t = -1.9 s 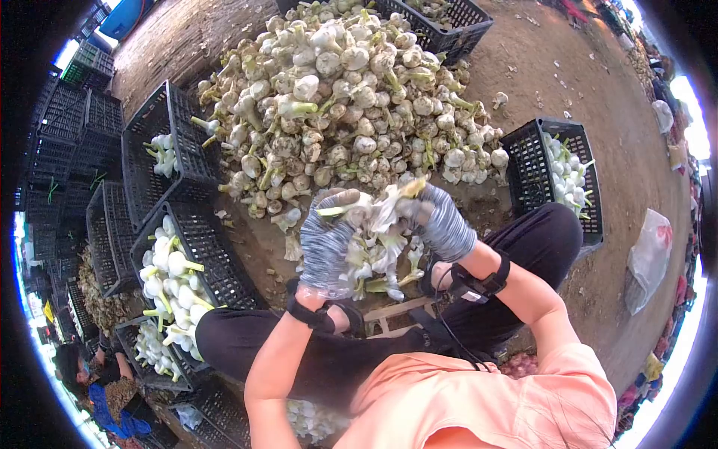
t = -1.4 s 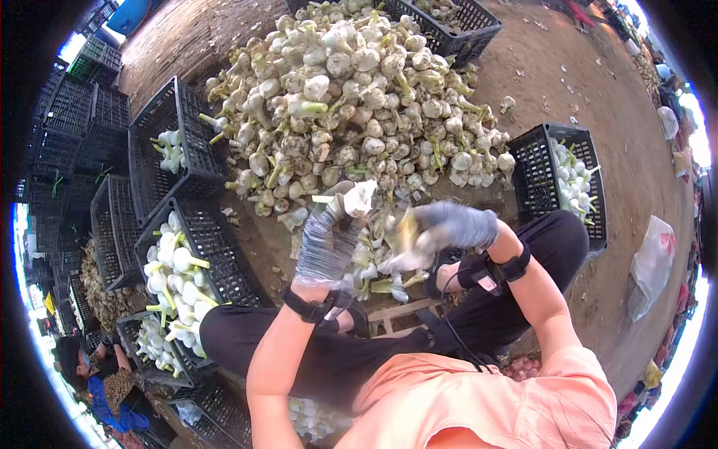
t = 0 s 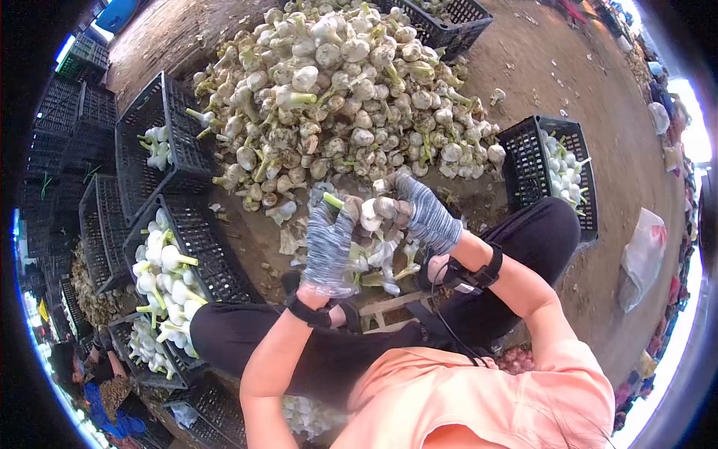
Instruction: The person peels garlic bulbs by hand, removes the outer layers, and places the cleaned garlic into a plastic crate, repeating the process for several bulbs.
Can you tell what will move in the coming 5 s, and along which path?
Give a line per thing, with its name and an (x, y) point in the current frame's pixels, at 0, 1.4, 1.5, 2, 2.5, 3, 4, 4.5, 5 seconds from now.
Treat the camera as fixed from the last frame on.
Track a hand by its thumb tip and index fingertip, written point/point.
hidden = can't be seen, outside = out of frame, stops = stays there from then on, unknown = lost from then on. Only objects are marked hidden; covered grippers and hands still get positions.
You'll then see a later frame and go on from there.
garlic bulb with green stem: (369, 213) (548, 149) hidden hidden hidden hidden hidden hidden hidden
garlic bulb with green stem: hidden hidden hidden (441, 132) (378, 197) (371, 203) (376, 212) (373, 211) (339, 190)
left hand: (353, 201)/(358, 202) (378, 225)/(383, 214) (379, 227)/(386, 219) (376, 213)/(367, 206) (400, 227)/(368, 173) (394, 229)/(364, 175) (351, 209)/(383, 199) (346, 204)/(379, 199) (314, 190)/(352, 185)
right hand: (379, 204)/(383, 196) (546, 163)/(533, 150) (511, 145)/(496, 139) (435, 140)/(442, 135) (409, 182)/(402, 170) (388, 193)/(382, 186) (401, 196)/(391, 182) (389, 205)/(385, 192) (410, 171)/(396, 186)

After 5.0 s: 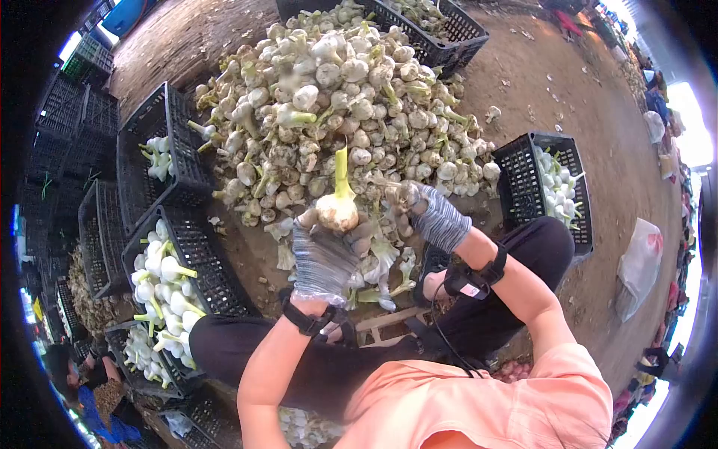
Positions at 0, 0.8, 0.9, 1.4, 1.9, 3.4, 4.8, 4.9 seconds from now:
garlic bulb with green stem: (338, 210) (362, 218) (365, 225) (361, 233) (354, 219) (362, 229) (363, 233) (357, 236)
left hand: (313, 210)/(350, 205) (328, 215)/(366, 212) (331, 214)/(364, 212) (345, 212)/(377, 226) (386, 241)/(339, 190) (355, 219)/(355, 209) (360, 230)/(363, 218) (345, 223)/(354, 214)
right hand: (406, 192)/(392, 206) (384, 210)/(377, 186) (375, 217)/(370, 199) (388, 224)/(377, 210) (377, 229)/(370, 214) (402, 203)/(388, 201) (393, 220)/(389, 204) (393, 242)/(384, 231)

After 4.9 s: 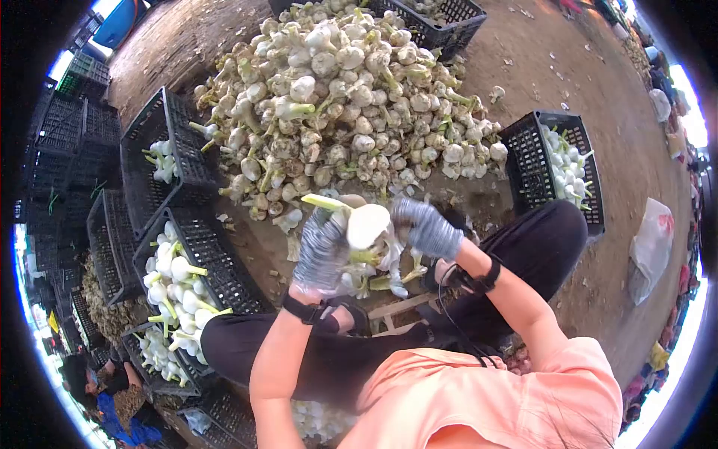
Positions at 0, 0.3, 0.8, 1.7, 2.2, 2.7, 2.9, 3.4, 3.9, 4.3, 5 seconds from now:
garlic bulb with green stem: (366, 223) (341, 202) (329, 210) (150, 151) stops
garlic bulb with green stem: hidden hidden hidden hidden hidden hidden (334, 153) (340, 192) (359, 199) (357, 193) (350, 192)
left hand: (346, 212)/(356, 202) (317, 207)/(328, 196) (295, 210)/(309, 201) (274, 181)/(280, 176) (309, 201)/(299, 194) (293, 195)/(283, 185) (314, 200)/(299, 186) (359, 214)/(327, 173) (376, 224)/(356, 184) (355, 213)/(371, 189) (327, 197)/(357, 194)
right hand: (398, 228)/(388, 218) (408, 216)/(401, 200) (374, 211)/(370, 195) (310, 150)/(316, 132) (324, 142)/(331, 144) (309, 158)/(319, 164) (316, 165)/(317, 165) (362, 174)/(353, 171) (371, 185)/(372, 182) (374, 179)/(373, 175) (370, 179)/(369, 171)

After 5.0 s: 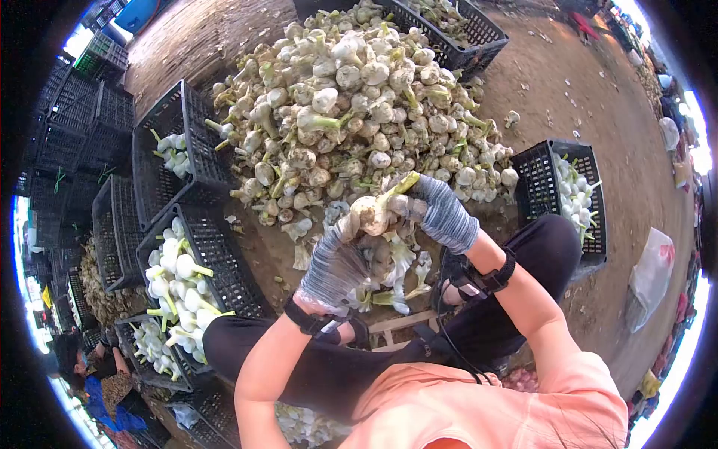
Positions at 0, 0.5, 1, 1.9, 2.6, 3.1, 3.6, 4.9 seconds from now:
garlic bulb with green stem: (371, 214) (365, 212) (354, 216) (374, 225) (376, 223) (351, 204) (559, 186) hidden
large garlic bulb with green stem: (310, 121) (310, 121) (310, 121) (310, 121) (310, 121) (310, 121) (310, 121) (365, 230)
left hand: (350, 218)/(378, 217) (380, 233)/(347, 189) (338, 203)/(348, 207) (363, 233)/(362, 220) (358, 221)/(359, 209) (334, 208)/(336, 198) (348, 210)/(332, 192) (386, 262)/(368, 210)
right hand: (392, 203)/(390, 194) (381, 222)/(377, 204) (388, 221)/(380, 206) (402, 195)/(398, 195) (405, 206)/(402, 196) (406, 246)/(394, 212) (561, 186)/(545, 171) (387, 214)/(383, 207)

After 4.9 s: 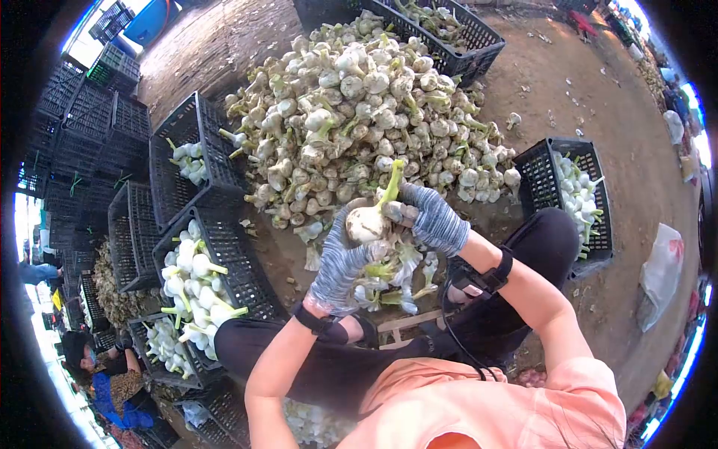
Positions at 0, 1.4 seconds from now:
large garlic bulb with green stem: (367, 223) (365, 208)
left hand: (382, 247)/(368, 204) (342, 193)/(361, 195)
right hand: (385, 207)/(383, 202) (400, 209)/(387, 201)

